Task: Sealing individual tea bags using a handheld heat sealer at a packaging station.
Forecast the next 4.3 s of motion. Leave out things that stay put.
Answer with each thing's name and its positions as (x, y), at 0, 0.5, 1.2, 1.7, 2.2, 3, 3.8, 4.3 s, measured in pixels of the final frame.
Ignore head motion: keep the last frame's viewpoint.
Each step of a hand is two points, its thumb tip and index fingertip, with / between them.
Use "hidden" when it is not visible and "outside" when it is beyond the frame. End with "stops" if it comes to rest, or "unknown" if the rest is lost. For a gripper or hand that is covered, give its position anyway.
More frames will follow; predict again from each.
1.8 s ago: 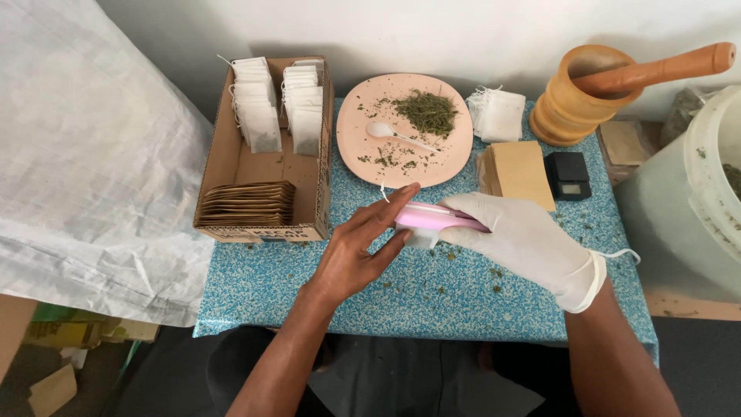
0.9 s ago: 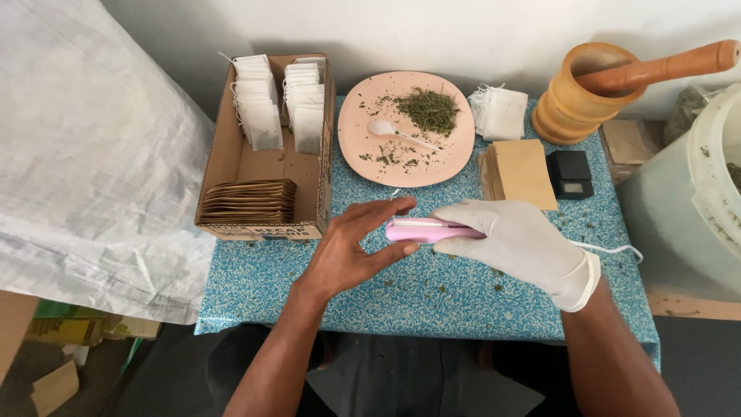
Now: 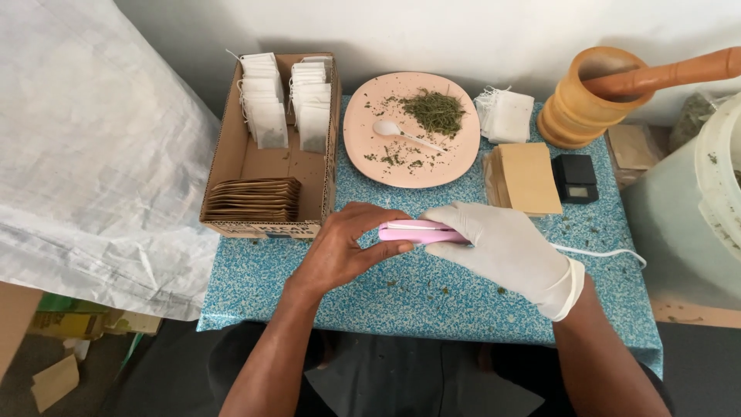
pink handheld heat sealer: (424, 232) (419, 229) (414, 222) (413, 224) (417, 230) (427, 203) stops
left hand: (406, 249)/(410, 217) (404, 245)/(409, 213) (400, 235)/(404, 208) (399, 233)/(404, 206) (403, 242)/(408, 213) (408, 226)/(410, 212) (410, 215)/(416, 219) (408, 218)/(415, 215)
right hand: (430, 247)/(417, 221) (430, 237)/(415, 210) (425, 234)/(402, 208) (425, 234)/(396, 191) (420, 240)/(408, 213) (434, 213)/(426, 200) (425, 218)/(421, 198) (423, 219)/(420, 197)

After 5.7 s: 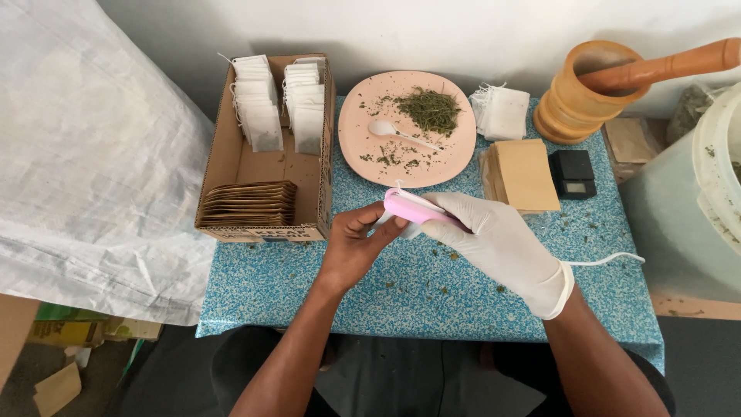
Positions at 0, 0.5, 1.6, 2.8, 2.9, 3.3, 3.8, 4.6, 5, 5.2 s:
pink handheld heat sealer: (420, 208) (420, 215) (416, 214) (417, 215) (415, 213) (409, 210) (405, 210) (414, 216) (402, 214) (415, 213)
left hand: (404, 218)/(413, 214) (402, 222)/(406, 201) (388, 214)/(394, 194) (387, 215)/(391, 196) (388, 214)/(390, 196) (380, 210)/(383, 189) (381, 209)/(384, 189) (393, 216)/(396, 196) (396, 217)/(398, 195) (390, 213)/(394, 191)
right hand: (420, 223)/(417, 199) (422, 228)/(420, 205) (428, 233)/(415, 196) (432, 231)/(419, 168) (431, 233)/(413, 173) (431, 231)/(410, 178) (427, 227)/(399, 184) (417, 235)/(392, 179) (420, 231)/(390, 192) (425, 226)/(408, 167)

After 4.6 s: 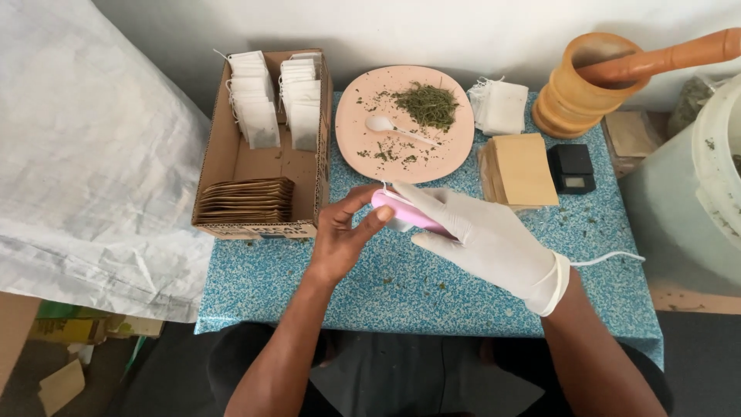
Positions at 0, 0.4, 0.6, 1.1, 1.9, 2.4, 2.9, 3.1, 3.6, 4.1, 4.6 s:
pink handheld heat sealer: (410, 212) (398, 210) (412, 209) (412, 207) (412, 208) (415, 207) (413, 206) (414, 206) (417, 209) (414, 208) (425, 199)
right hand: (413, 231)/(387, 175) (416, 227)/(385, 188) (422, 222)/(404, 163) (432, 228)/(409, 201) (429, 231)/(411, 200) (430, 226)/(413, 198) (432, 226)/(412, 197) (422, 229)/(412, 174) (411, 221)/(411, 192) (413, 218)/(414, 195) (425, 208)/(422, 192)

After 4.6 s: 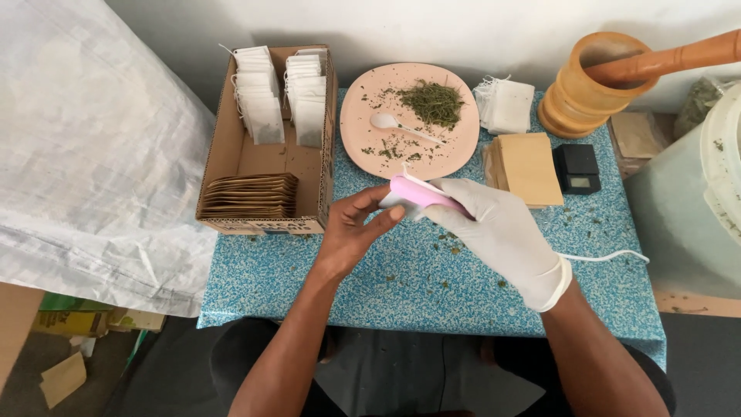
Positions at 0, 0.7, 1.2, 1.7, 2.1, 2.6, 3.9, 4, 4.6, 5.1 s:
white tea bag: (405, 207) (408, 217) (406, 221) stops
left hand: (400, 215)/(401, 189) (407, 217)/(411, 205) (410, 217)/(414, 214) stops
right hand: (429, 205)/(426, 189) (429, 205)/(424, 200) (424, 211)/(421, 203) (422, 218)/(421, 202) (420, 215)/(418, 197) (422, 217)/(421, 201) (421, 215)/(421, 196) stops

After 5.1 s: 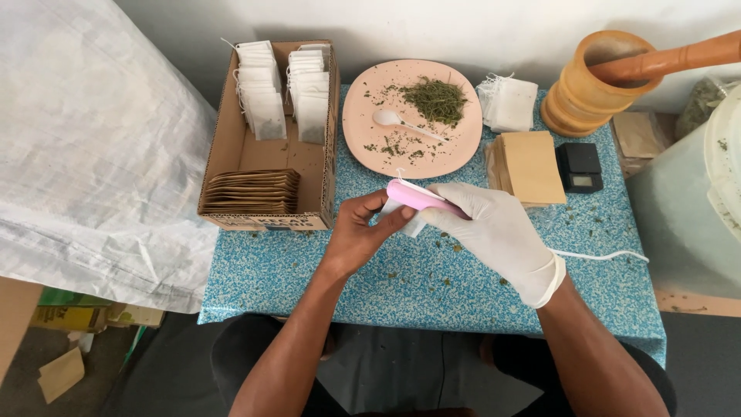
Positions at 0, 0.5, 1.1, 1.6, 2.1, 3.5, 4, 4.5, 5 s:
pink handheld heat sealer: (426, 199) (426, 199) (425, 199) (427, 198) (461, 181) (440, 221) (463, 237) stops
white tea bag: (408, 218) (409, 218) (408, 217) (408, 217) (389, 189) (385, 183) stops
brown paper envelope: (533, 167) (533, 167) (533, 167) (533, 167) (533, 167) (533, 167) (533, 167) (541, 169) (546, 158)
left hand: (415, 211)/(417, 211) (417, 211)/(415, 213) (417, 211)/(416, 213) (416, 210)/(416, 211) (399, 189)/(397, 188) (391, 182)/(391, 186) (394, 185)/(394, 190) (387, 183)/(389, 189) (386, 186)/(388, 185)
right hand: (421, 211)/(422, 194) (424, 210)/(422, 191) (425, 210)/(421, 192) (420, 212)/(420, 189) (450, 195)/(461, 160) (429, 237)/(445, 206) (515, 195)/(518, 169) (535, 212)/(537, 190) (584, 163)/(571, 174)

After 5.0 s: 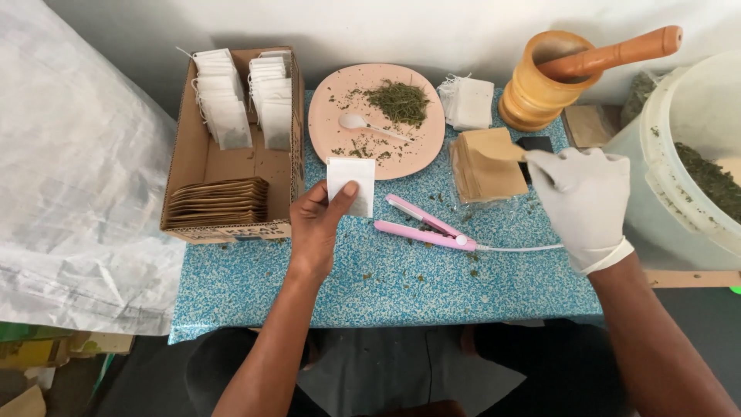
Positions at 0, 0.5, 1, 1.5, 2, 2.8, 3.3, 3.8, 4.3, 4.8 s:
white tea bag: (351, 186) (358, 189) (374, 205) (382, 212) (400, 226) (388, 221) (395, 209) (426, 203) (402, 248) (404, 250)
brown paper envelope: (496, 152) (497, 117) (373, 180) (344, 231) (360, 241) (351, 244) (339, 238) (360, 229) (341, 229) (347, 234)
left hand: (353, 188)/(355, 187) (359, 196)/(361, 179) (379, 211)/(379, 204) (383, 214)/(386, 216) (395, 237)/(398, 229) (389, 230)/(394, 223) (384, 223)/(385, 222) (376, 218)/(366, 236) (372, 219)/(349, 246) (378, 211)/(364, 227)
right hand: (539, 155)/(528, 166) (538, 128)/(530, 120) (436, 178)/(422, 172) (420, 206)/(402, 209) (428, 202)/(402, 177) (402, 222)/(387, 200) (417, 211)/(410, 210) (424, 196)/(431, 211) (392, 221)/(388, 225) (389, 224)/(395, 239)

